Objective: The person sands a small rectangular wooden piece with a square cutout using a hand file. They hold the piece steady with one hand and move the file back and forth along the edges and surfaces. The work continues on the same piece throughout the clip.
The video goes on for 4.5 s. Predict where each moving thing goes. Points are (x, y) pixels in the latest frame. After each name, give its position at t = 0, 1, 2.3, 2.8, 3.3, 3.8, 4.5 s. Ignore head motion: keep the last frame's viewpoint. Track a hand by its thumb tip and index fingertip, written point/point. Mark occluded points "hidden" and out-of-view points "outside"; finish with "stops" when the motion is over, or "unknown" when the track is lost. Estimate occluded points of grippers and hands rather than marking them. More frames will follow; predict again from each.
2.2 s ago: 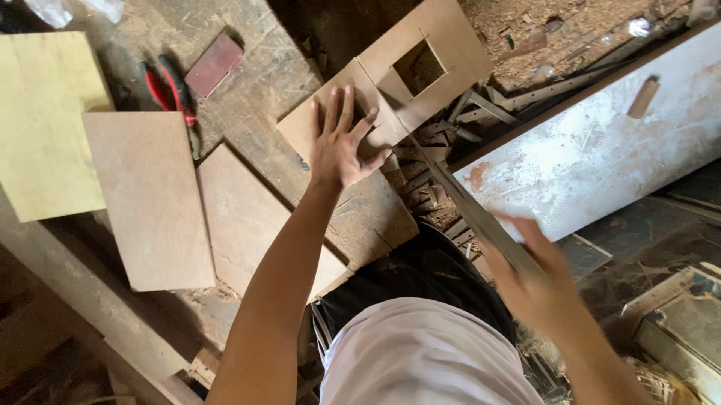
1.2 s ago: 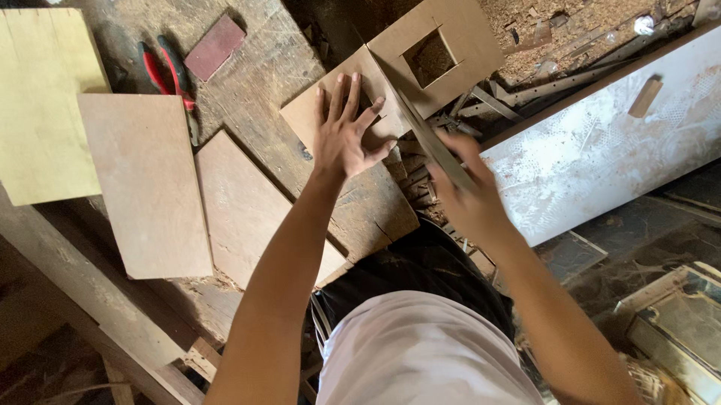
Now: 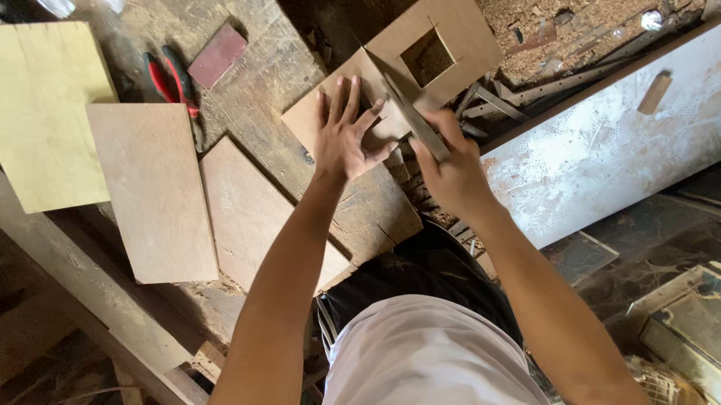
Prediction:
wooden-handled hand saw: (408, 110) (469, 186) (459, 179) (453, 183) (428, 161) (417, 136) (412, 135)
plywood panel with square cutouts: (391, 88) (390, 87) (375, 80) (380, 85) (376, 87) (372, 78) (363, 78)
left hand: (394, 151)/(381, 101) (400, 148)/(384, 98) (389, 143)/(367, 94) (387, 146)/(372, 95) (383, 146)/(372, 97) (382, 148)/(362, 96) (381, 140)/(356, 95)
right hand: (419, 149)/(421, 132) (502, 238)/(511, 211) (472, 216)/(476, 188) (463, 223)/(467, 194) (435, 197)/(439, 167) (420, 182)/(423, 145) (422, 172)/(424, 135)

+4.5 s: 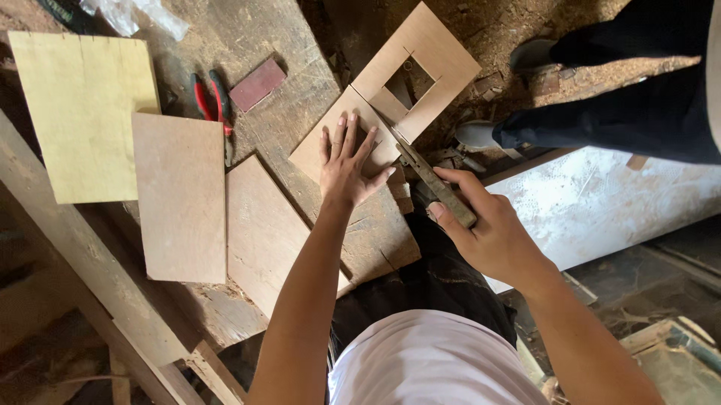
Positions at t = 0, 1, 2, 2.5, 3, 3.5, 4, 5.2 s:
wooden-handled hand saw: (426, 174) (423, 163) (432, 166) (404, 138) (413, 148) (463, 188) (467, 179) (430, 157)
right hand: (432, 209)/(437, 176) (425, 190)/(423, 165) (439, 196)/(437, 170) (412, 163)/(413, 147) (418, 170)/(419, 149) (475, 219)/(475, 191) (481, 213)/(479, 189) (438, 183)/(439, 159)

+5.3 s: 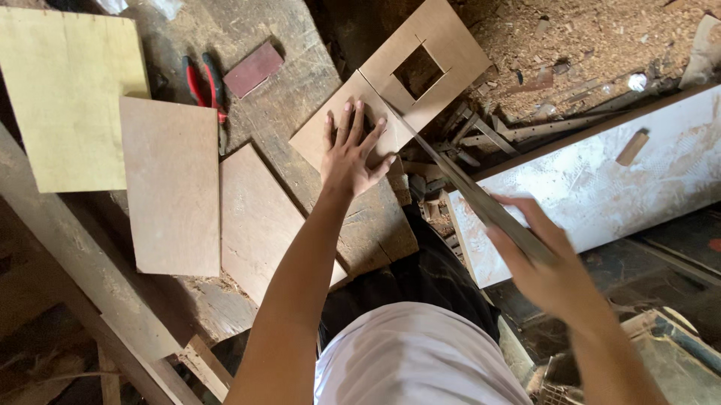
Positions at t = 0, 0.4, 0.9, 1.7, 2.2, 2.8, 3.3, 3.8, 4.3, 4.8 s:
wooden-handled hand saw: (471, 191) (406, 117) (452, 174) (423, 134) (469, 194) (483, 210) (476, 185) (411, 111) (421, 121) (468, 182)
right hand: (486, 229)/(486, 203) (413, 143)/(417, 131) (471, 203)/(471, 182) (426, 155)/(428, 137) (479, 223)/(482, 198) (494, 238)/(498, 212) (485, 215)/(488, 189) (422, 145)/(430, 140) (429, 146)/(435, 141) (477, 214)/(481, 194)

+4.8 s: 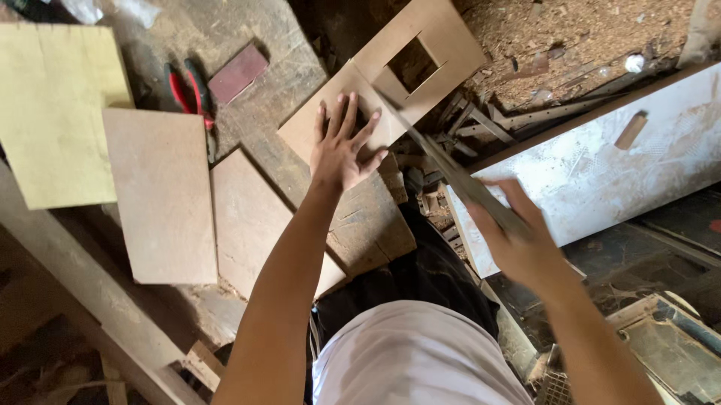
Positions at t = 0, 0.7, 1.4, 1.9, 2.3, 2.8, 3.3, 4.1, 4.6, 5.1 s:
wooden-handled hand saw: (456, 174) (440, 163) (410, 126) (395, 157) (434, 151) (466, 184) (464, 196) (403, 116) (418, 134) (433, 157)
right hand: (466, 207)/(470, 187) (442, 187)/(446, 164) (417, 151)/(421, 138) (398, 213)/(412, 187) (444, 178)/(446, 169) (491, 224)/(495, 204) (474, 228)/(477, 209) (414, 150)/(416, 138) (428, 162)/(429, 150) (438, 178)/(440, 166)

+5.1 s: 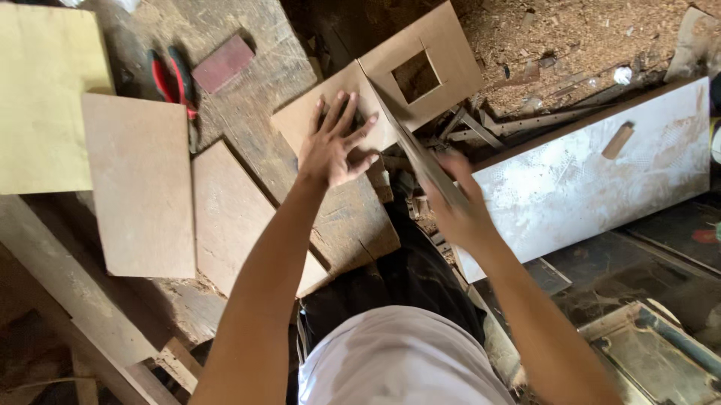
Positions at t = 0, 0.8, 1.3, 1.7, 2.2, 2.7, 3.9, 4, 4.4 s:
wooden-handled hand saw: (420, 158) (427, 182) (420, 161) (422, 158) (423, 187) (409, 172) (391, 140) (418, 178) (373, 118)
plywood panel with square cutouts: (380, 98) (373, 90) (373, 91) (362, 79) (366, 93) (364, 98) stops
left hand: (378, 159)/(377, 113) (377, 154)/(373, 111) (376, 152)/(371, 108) (373, 147)/(370, 104) (374, 149)/(336, 87) (373, 159)/(344, 87) (368, 156)/(350, 90) stops
right hand: (425, 179)/(427, 167) (438, 210)/(441, 190) (431, 188)/(435, 171) (432, 193)/(439, 176) (428, 219)/(434, 194) (416, 211)/(419, 187) (399, 176)/(396, 143) (428, 208)/(427, 172) (381, 154)/(380, 131)

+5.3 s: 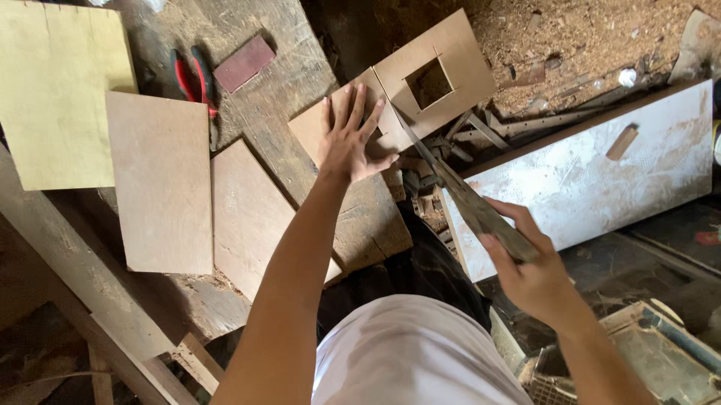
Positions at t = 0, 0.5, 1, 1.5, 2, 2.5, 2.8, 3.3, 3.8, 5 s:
wooden-handled hand saw: (464, 197) (465, 201) (433, 146) (428, 131) (451, 168) (466, 187) (426, 131) (459, 189) (449, 164) (450, 178)
right hand: (481, 232)/(480, 199) (473, 233)/(475, 203) (441, 178)/(442, 149) (434, 162)/(436, 137) (453, 191)/(457, 165) (486, 225)/(487, 198) (435, 161)/(434, 140) (468, 220)/(471, 190) (464, 199)/(465, 172) (458, 211)/(459, 188)

